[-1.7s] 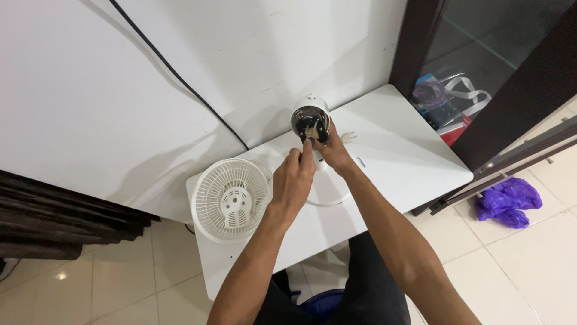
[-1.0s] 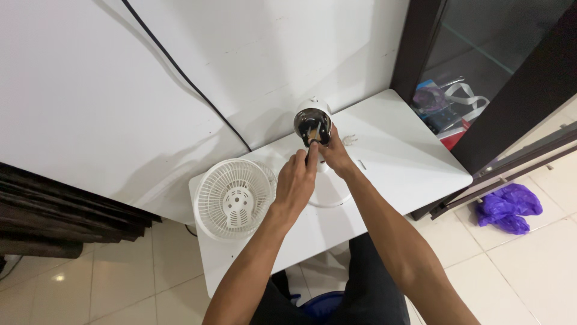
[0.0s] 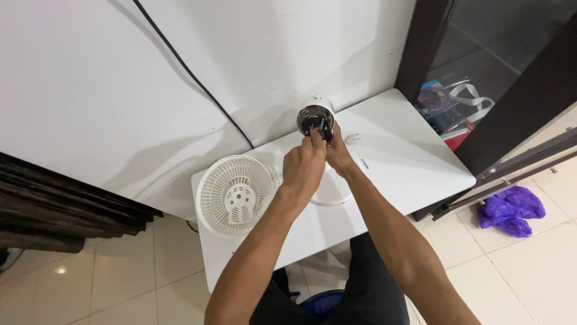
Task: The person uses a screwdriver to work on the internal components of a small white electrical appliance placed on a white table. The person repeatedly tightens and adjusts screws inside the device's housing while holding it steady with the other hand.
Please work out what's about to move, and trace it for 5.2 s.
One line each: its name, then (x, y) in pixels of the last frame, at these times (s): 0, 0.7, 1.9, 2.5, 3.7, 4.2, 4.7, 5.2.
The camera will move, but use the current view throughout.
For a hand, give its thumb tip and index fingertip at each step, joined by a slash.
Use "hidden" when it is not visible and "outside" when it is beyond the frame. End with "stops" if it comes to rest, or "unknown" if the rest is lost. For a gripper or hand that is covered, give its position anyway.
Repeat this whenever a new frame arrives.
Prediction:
left hand: (324, 143)/(314, 136) (325, 138)/(317, 146) (329, 143)/(315, 135) (328, 138)/(317, 143) (326, 137)/(314, 144) (327, 149)/(318, 133) (324, 144)/(312, 151) (323, 149)/(309, 139)

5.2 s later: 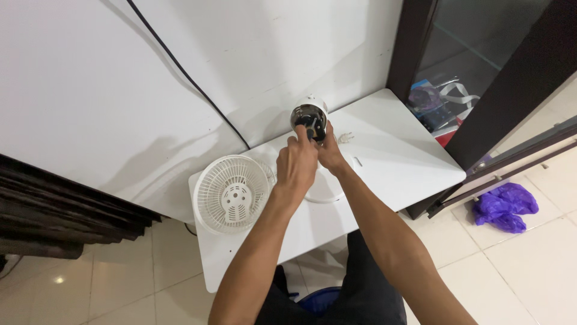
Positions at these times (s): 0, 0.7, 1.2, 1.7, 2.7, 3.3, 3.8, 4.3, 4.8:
left hand: (314, 145)/(300, 136) (312, 133)/(307, 148) (309, 146)/(305, 138) (312, 139)/(302, 150) (318, 141)/(305, 143) (310, 140)/(292, 142) (316, 146)/(303, 141) (319, 143)/(303, 148) (320, 142)/(312, 138)
right hand: (309, 141)/(321, 116) (308, 134)/(320, 116) (309, 141)/(321, 117) (308, 140)/(320, 116) (304, 143)/(320, 115) (309, 139)/(327, 118) (318, 133)/(302, 132) (317, 128)/(306, 131) (319, 127)/(312, 134)

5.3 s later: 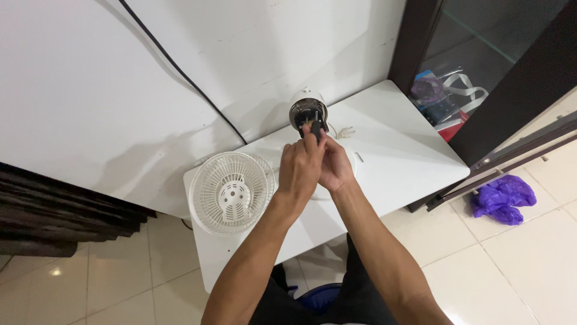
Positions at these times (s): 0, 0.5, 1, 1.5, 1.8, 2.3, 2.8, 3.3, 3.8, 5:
black-handled screwdriver: (316, 128) (316, 130) (317, 130) (318, 134) (313, 137) (328, 142) (337, 136) (335, 133) (338, 125) (335, 126)
left hand: (326, 140)/(314, 146) (325, 137)/(310, 148) (323, 149)/(316, 139) (321, 141)/(310, 150) (324, 154)/(312, 158) (289, 126)/(282, 116) (315, 135)/(315, 94) (318, 130)/(312, 94) stops
right hand: (324, 132)/(310, 128) (323, 134)/(315, 131) (325, 128)/(314, 134) (325, 131)/(310, 132) (320, 134)/(301, 135) (333, 144)/(321, 149) (340, 139)/(336, 149) (336, 136)/(331, 141) (336, 127)/(341, 128) (334, 128)/(343, 139)

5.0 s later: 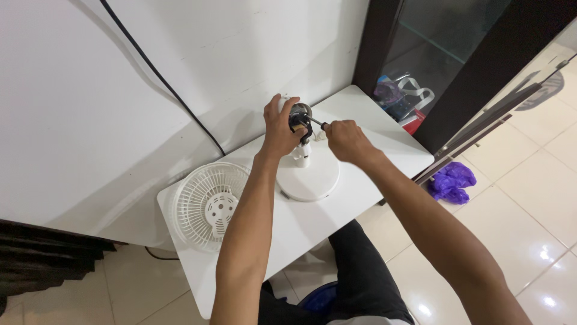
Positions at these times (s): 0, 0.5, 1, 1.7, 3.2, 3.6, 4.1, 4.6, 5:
right hand: (325, 127)/(334, 137) (323, 127)/(331, 134) (324, 129)/(333, 132) (325, 129)/(329, 126) (324, 128)/(330, 128) (324, 124)/(331, 137) (326, 132)/(330, 127) (325, 130)/(330, 137) (324, 129)/(328, 131)

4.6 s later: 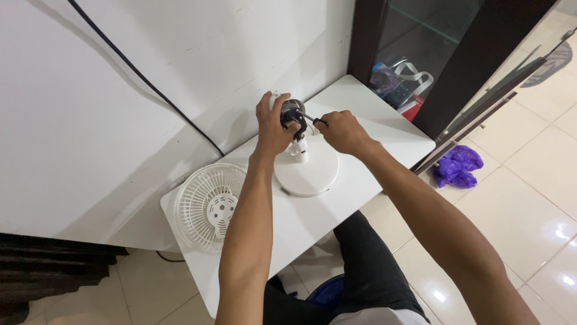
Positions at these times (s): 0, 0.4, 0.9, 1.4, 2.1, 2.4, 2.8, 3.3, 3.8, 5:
right hand: (319, 124)/(325, 130) (317, 122)/(322, 124) (318, 121)/(323, 125) (319, 121)/(327, 131) (321, 123)/(320, 111) (322, 122)/(322, 116) (316, 122)/(323, 123) (316, 124)/(317, 119) (313, 124)/(315, 117) (321, 120)/(319, 121)

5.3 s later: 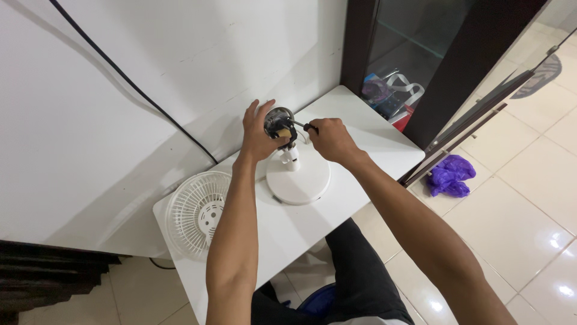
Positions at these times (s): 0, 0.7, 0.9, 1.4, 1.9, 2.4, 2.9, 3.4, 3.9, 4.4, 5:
left hand: (287, 142)/(273, 102) (304, 122)/(310, 129) (306, 122)/(310, 128) (303, 121)/(307, 125) (312, 122)/(314, 124) (310, 121)/(313, 123) (311, 123)/(314, 123) stops
right hand: (310, 129)/(311, 133) (312, 131)/(315, 126) (312, 131)/(315, 125) (329, 126)/(332, 127) (328, 128)/(332, 121) (330, 130)/(333, 122) (329, 130)/(331, 120) (330, 131)/(330, 120) (332, 133)/(329, 122) (330, 132)/(333, 123) (332, 134)/(333, 125)

